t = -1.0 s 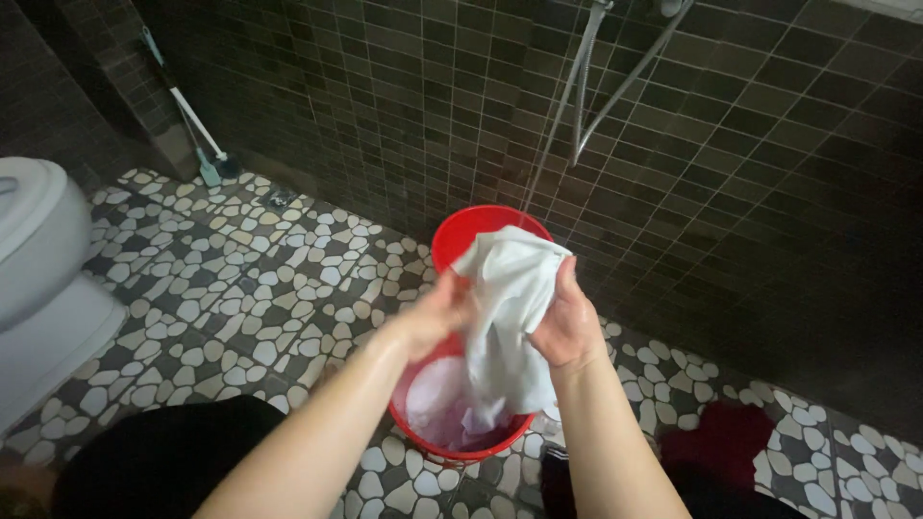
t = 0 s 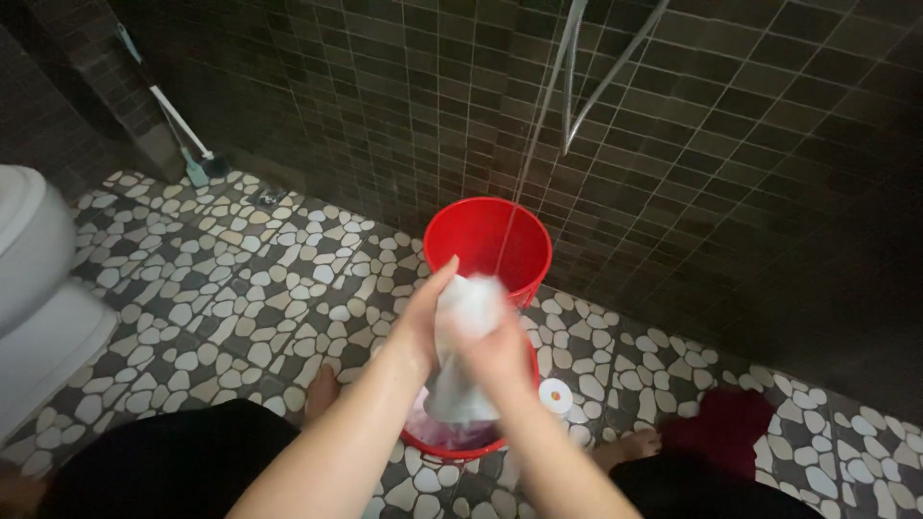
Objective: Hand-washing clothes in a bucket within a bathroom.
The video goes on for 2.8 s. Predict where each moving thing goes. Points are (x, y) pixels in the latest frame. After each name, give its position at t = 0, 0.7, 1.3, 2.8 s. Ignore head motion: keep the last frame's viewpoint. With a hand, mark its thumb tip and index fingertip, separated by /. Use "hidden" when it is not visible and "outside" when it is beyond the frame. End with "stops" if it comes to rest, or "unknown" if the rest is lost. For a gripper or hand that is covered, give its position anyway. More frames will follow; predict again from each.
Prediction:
white garment: (467, 334) (454, 355) (466, 330) (462, 316)
left hand: (449, 262)/(492, 278) (429, 317)/(455, 330) (486, 325)/(477, 305) (483, 283)/(501, 290)
right hand: (458, 330)/(474, 286) (454, 288)/(457, 282) (520, 323)/(465, 326) (454, 288)/(467, 292)

